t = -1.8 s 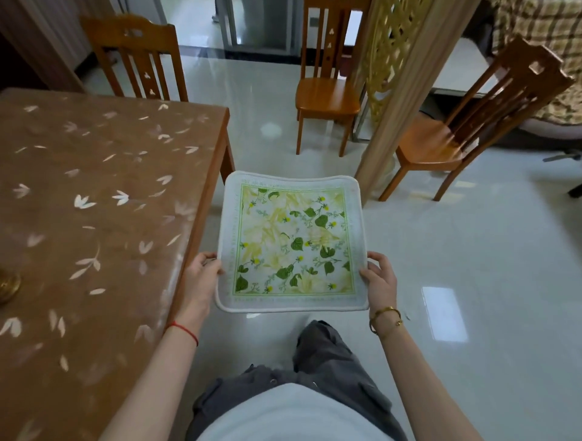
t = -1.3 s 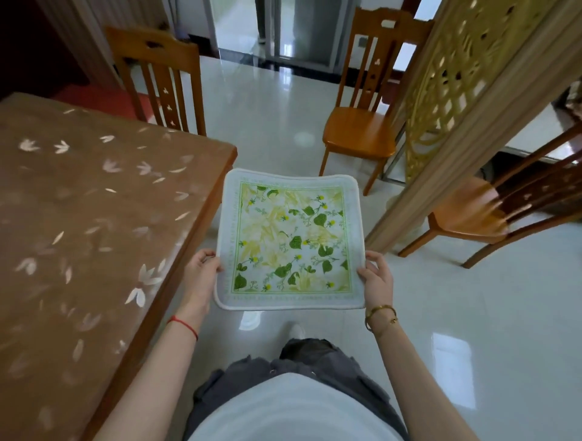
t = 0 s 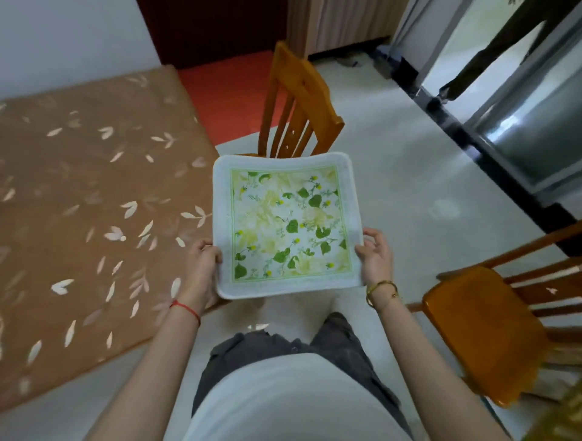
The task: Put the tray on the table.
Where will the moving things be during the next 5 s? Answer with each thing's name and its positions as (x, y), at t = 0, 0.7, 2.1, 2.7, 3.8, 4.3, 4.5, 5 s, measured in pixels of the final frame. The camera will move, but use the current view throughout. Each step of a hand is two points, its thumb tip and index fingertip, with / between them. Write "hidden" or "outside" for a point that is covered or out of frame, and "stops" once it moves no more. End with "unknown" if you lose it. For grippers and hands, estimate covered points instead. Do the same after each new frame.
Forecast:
square white tray with green floral pattern: (288, 225) (277, 166) (161, 160) (156, 172) (159, 167) stops
left hand: (221, 261)/(222, 253) (269, 225)/(264, 219) (202, 195)/(187, 194) (202, 199)/(183, 213) (205, 196)/(172, 203) (207, 196)/(173, 203) (204, 191)/(175, 200) (154, 195)/(125, 198)
right hand: (356, 255)/(357, 238) (327, 141)/(319, 131) (167, 108)/(156, 112) (162, 123)/(155, 128) (169, 120)/(164, 124) (169, 120)/(166, 125) (170, 122)/(166, 125) (127, 157)/(110, 165)

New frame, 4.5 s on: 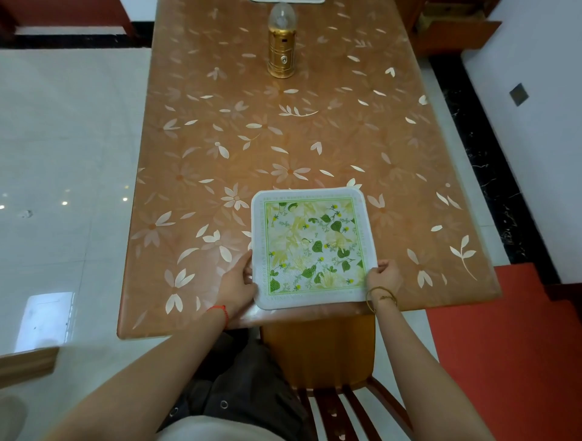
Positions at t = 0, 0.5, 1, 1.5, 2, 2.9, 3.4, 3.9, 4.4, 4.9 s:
left hand: (251, 286)/(255, 252) (267, 232)/(273, 206) (276, 211)/(269, 192) (280, 221)/(273, 199) (277, 246)/(270, 223) (267, 325)/(278, 293) (252, 324)/(248, 290) (182, 333)/(195, 326) (173, 435)/(199, 419) outside
right hand: (378, 271)/(377, 265) (324, 215)/(321, 198) (330, 205)/(332, 189) (351, 210)/(358, 195) (358, 246)/(365, 229) (347, 306)/(358, 284) (365, 311)/(383, 302) (315, 381)/(308, 364) outside outside

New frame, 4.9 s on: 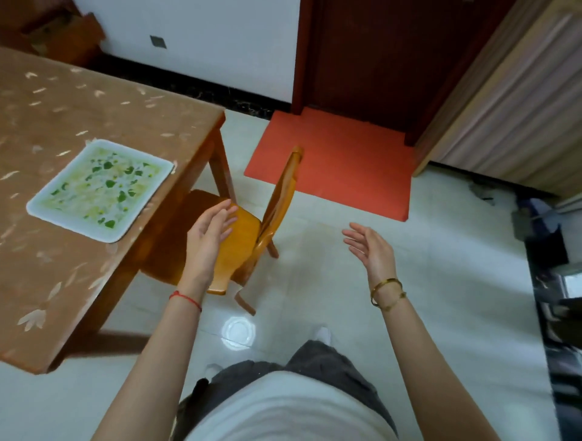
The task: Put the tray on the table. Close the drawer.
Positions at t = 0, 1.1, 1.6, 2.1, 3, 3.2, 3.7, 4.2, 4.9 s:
left hand: (223, 207)/(231, 200) (343, 75)/(344, 77) (307, 38)/(308, 39) outside outside outside outside outside outside
right hand: (365, 230)/(349, 228) (431, 93)/(416, 95) (374, 41)/(363, 46) outside outside outside outside outside outside

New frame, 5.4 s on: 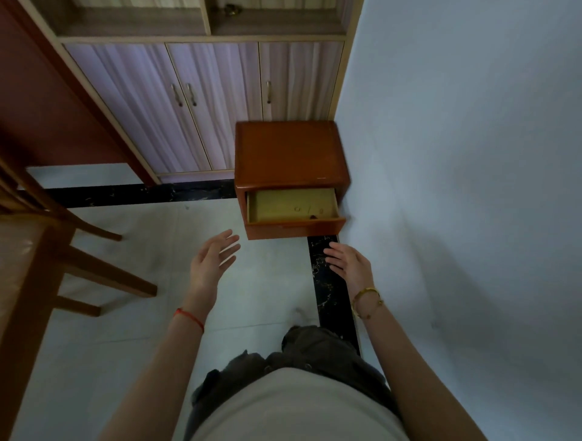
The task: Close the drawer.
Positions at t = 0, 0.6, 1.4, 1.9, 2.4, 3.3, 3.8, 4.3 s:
left hand: (222, 237)/(233, 233) (250, 208)/(257, 210) (266, 223)/(268, 227) (268, 223)/(271, 222) (268, 225)/(266, 222) (271, 206)/(263, 202) (270, 197)/(262, 194) (268, 195)/(262, 192)
right hand: (341, 247)/(328, 247) (337, 210)/(328, 217) (326, 216)/(326, 223) (325, 216)/(322, 224) (328, 210)/(323, 218) (327, 190)/(320, 200) (326, 181)/(318, 191) (325, 181)/(318, 190)

